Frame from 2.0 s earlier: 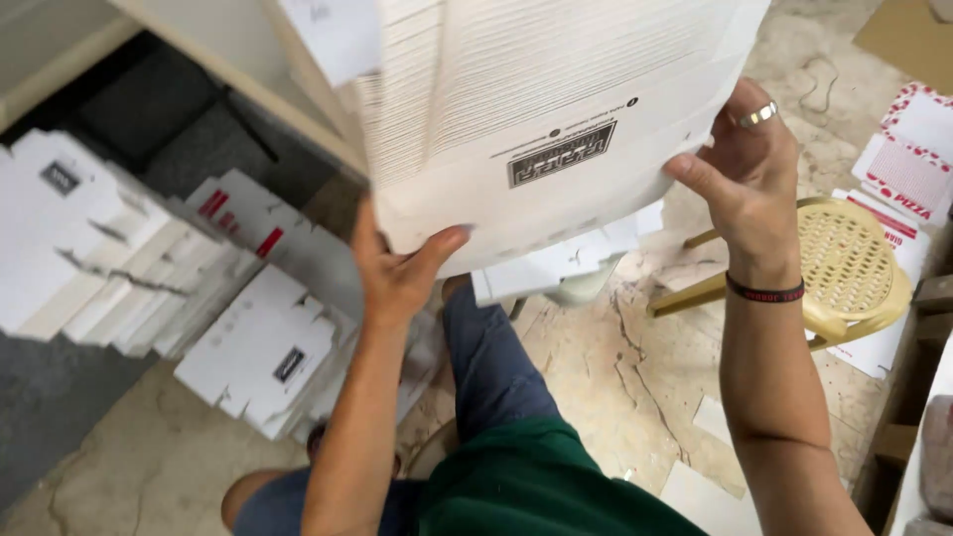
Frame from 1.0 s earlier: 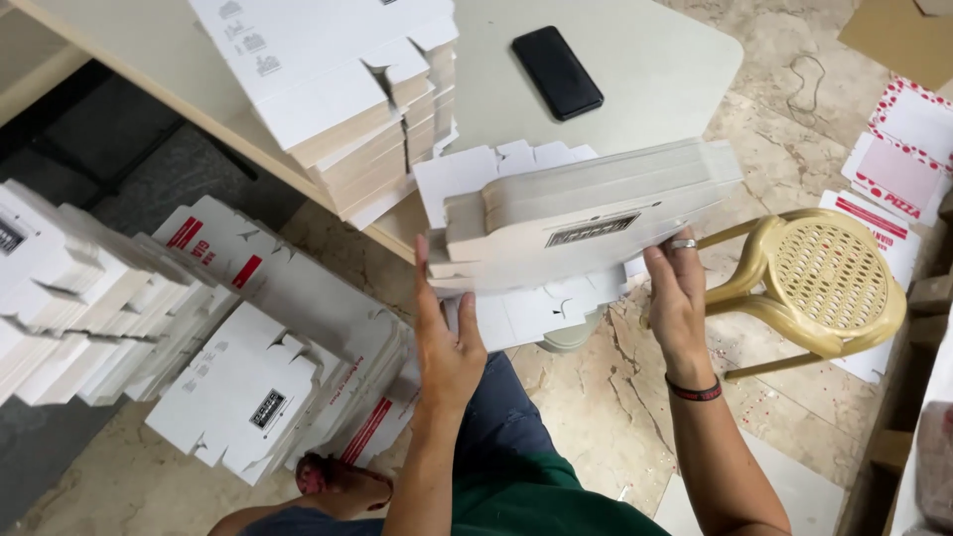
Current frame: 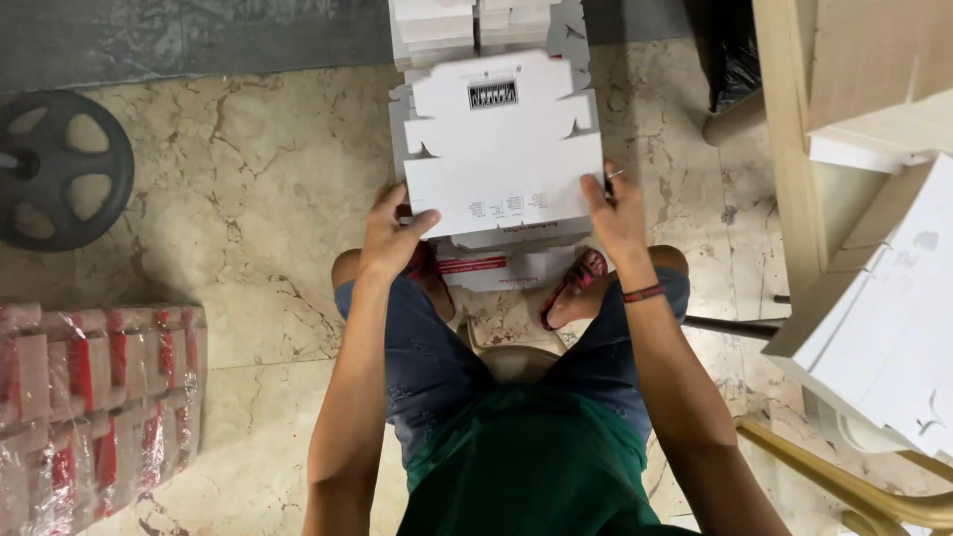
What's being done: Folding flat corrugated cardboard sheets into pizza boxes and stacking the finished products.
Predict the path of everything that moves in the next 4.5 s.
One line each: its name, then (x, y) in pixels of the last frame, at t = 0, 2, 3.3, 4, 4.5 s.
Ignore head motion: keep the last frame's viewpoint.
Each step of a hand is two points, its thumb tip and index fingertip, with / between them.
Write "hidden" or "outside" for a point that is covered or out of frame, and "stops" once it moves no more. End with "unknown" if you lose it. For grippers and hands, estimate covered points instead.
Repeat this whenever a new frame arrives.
stack of flat white box blanks: (503, 146) (488, 174) stops
stack of flat white box blanks: (886, 313) (886, 313) (857, 307) (899, 300) (938, 295)
left hand: (434, 210)/(417, 182) (887, 345)/(832, 279) (817, 356)/(824, 326) (861, 348)/(878, 297) outside
right hand: (586, 177)/(594, 163) outside outside outside outside

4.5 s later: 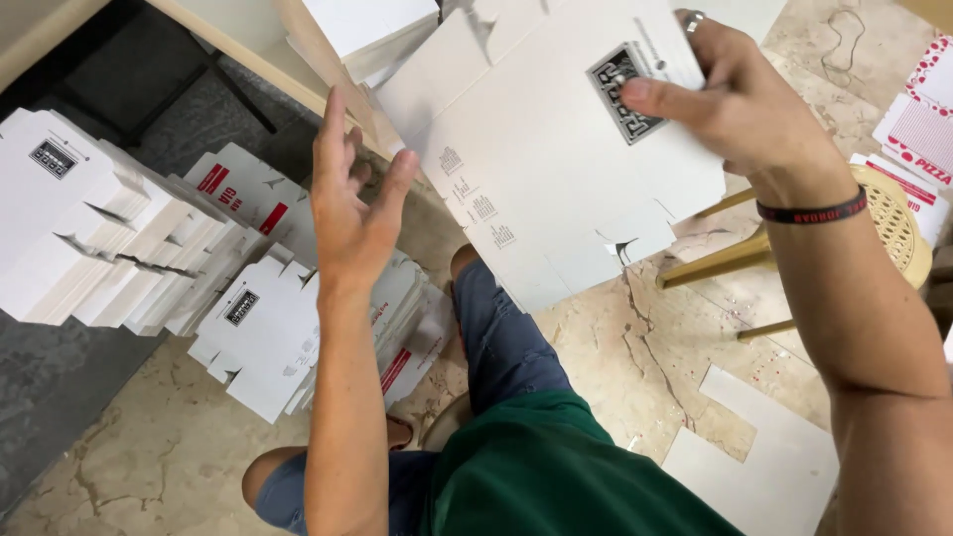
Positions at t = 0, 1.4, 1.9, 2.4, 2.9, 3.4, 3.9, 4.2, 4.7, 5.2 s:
stack of flat white box blanks: (543, 141) (619, 111) (380, 364) (349, 457) (339, 519) (349, 523) (346, 535) outside outside outside
left hand: (404, 155)/(333, 94) (491, 210)/(398, 122) (381, 378)/(344, 371) (339, 471)/(316, 458) outside (253, 503)/(293, 487) outside outside outside outside
right hand: (620, 94)/(626, 76) (596, 152)/(615, 102) (506, 356)/(533, 331) (318, 414)/(292, 340) (315, 501)/(330, 433) (311, 526)/(314, 468) (389, 466)/(362, 473) (399, 506)/(368, 510) (379, 504)/(360, 509) (384, 526)/(344, 520)

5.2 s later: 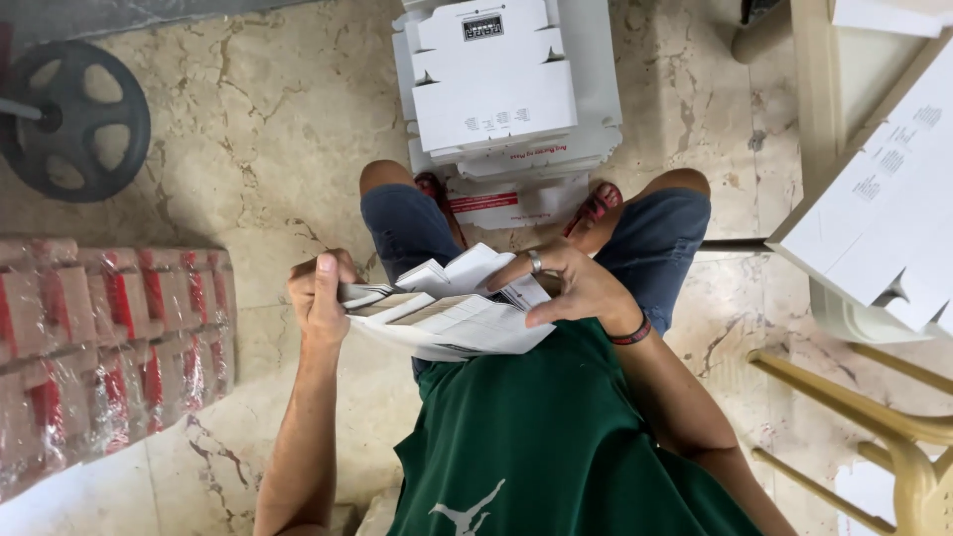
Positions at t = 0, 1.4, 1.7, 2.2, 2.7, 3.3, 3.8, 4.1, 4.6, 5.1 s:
stack of flat white box blanks: (450, 305) (434, 316) (432, 318) (433, 318) (432, 320) (433, 316) (432, 317) (433, 321) (428, 317) (426, 315)
left hand: (321, 256)/(356, 297) (310, 278)/(348, 313) (313, 279)/(350, 315) (311, 278)/(349, 313) (314, 278)/(349, 315) (317, 277)/(351, 314) (313, 273)/(352, 311) (315, 273)/(351, 309) (315, 273)/(351, 307) (311, 280)/(345, 314)
right hand: (519, 326)/(487, 289) (502, 295)/(483, 257) (505, 344)/(474, 306) (503, 327)/(481, 298) (492, 342)/(464, 312) (497, 328)/(472, 299) (488, 302)/(460, 299) (491, 343)/(467, 305) (487, 344)/(466, 299) (486, 338)/(466, 299)

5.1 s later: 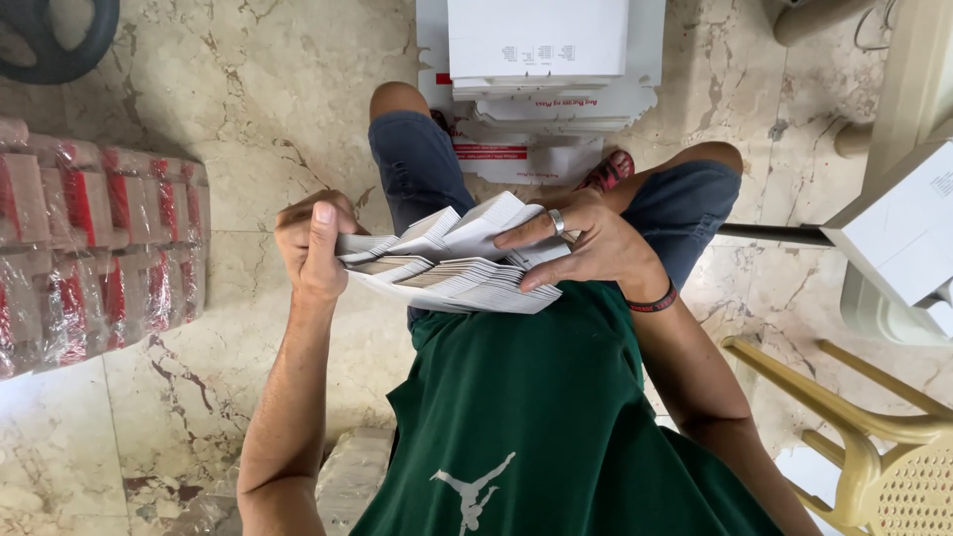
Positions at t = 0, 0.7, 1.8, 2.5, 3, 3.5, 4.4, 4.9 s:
stack of flat white box blanks: (450, 259) (449, 261) (449, 259) (452, 255) (453, 253) (453, 252) (448, 258) (454, 230)
left hand: (323, 203)/(354, 247) (327, 200)/(359, 246) (330, 199)/(363, 244) (334, 198)/(364, 237) (337, 196)/(367, 235) (337, 193)/(368, 235) (369, 195)/(381, 220) (385, 232)/(394, 190)
right hand: (515, 293)/(500, 247) (522, 248)/(509, 241) (517, 245)/(498, 249) (512, 285)/(497, 239) (510, 297)/(491, 245) (508, 285)/(493, 241) (509, 289)/(487, 250) (497, 337)/(479, 314)

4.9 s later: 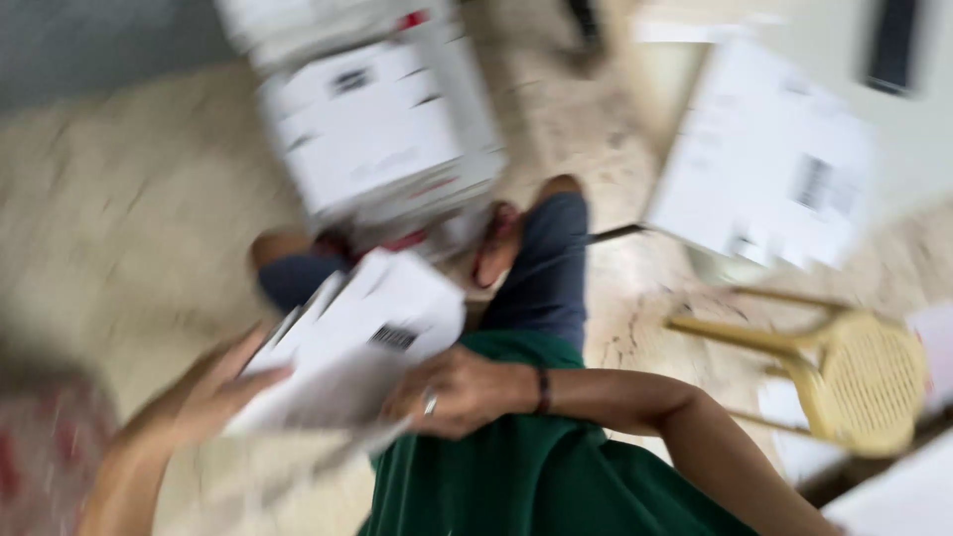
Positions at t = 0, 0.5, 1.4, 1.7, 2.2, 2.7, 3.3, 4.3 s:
stack of flat white box blanks: (357, 342) (383, 342) (814, 115) (899, 146) (916, 170) (930, 152) outside (350, 109)
thin bunch of white box blanks: (335, 465) (763, 160) (726, 179) (711, 187) stops
left hand: (289, 374)/(288, 331) (333, 372)/(312, 351) (554, 192)/(545, 110) (710, 163)/(714, 100) (717, 169)/(727, 80) (708, 168)/(714, 114) (296, 146)/(227, 96) (340, 210)/(271, 175)
right hand: (415, 429)/(394, 414) (854, 176)/(851, 159) (818, 246)/(949, 175) (891, 224)/outside (881, 246)/outside (908, 252)/(929, 232) (515, 54)/(514, 60) (428, 148)/(453, 114)

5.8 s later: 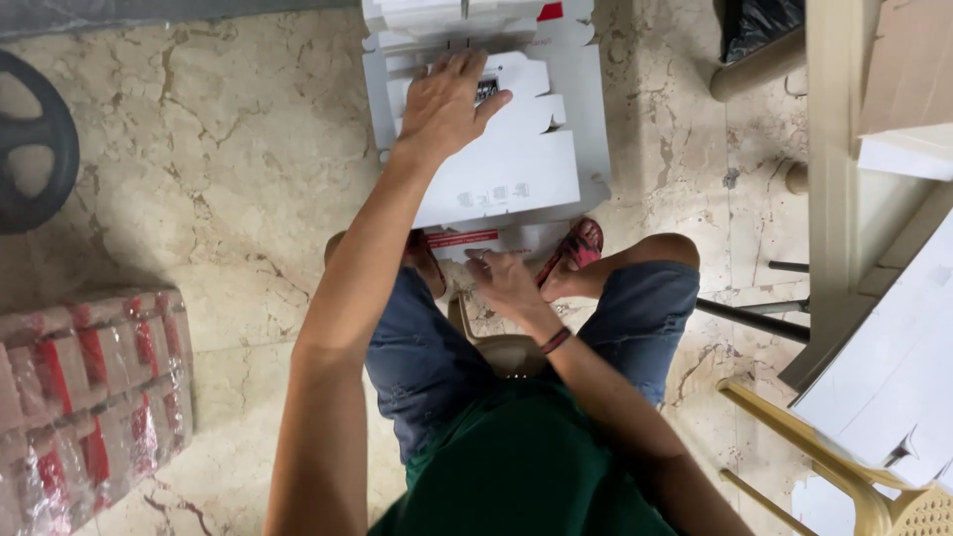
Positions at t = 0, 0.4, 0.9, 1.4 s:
stack of flat white box blanks: (488, 141) (491, 141) (491, 143) (522, 156)
left hand: (502, 94)/(477, 61) (500, 56)/(455, 93) (493, 52)/(458, 81) (623, 214)/(631, 186)
right hand: (474, 263)/(465, 257) (475, 226)/(463, 241) (472, 231)/(479, 248) outside/(680, 498)

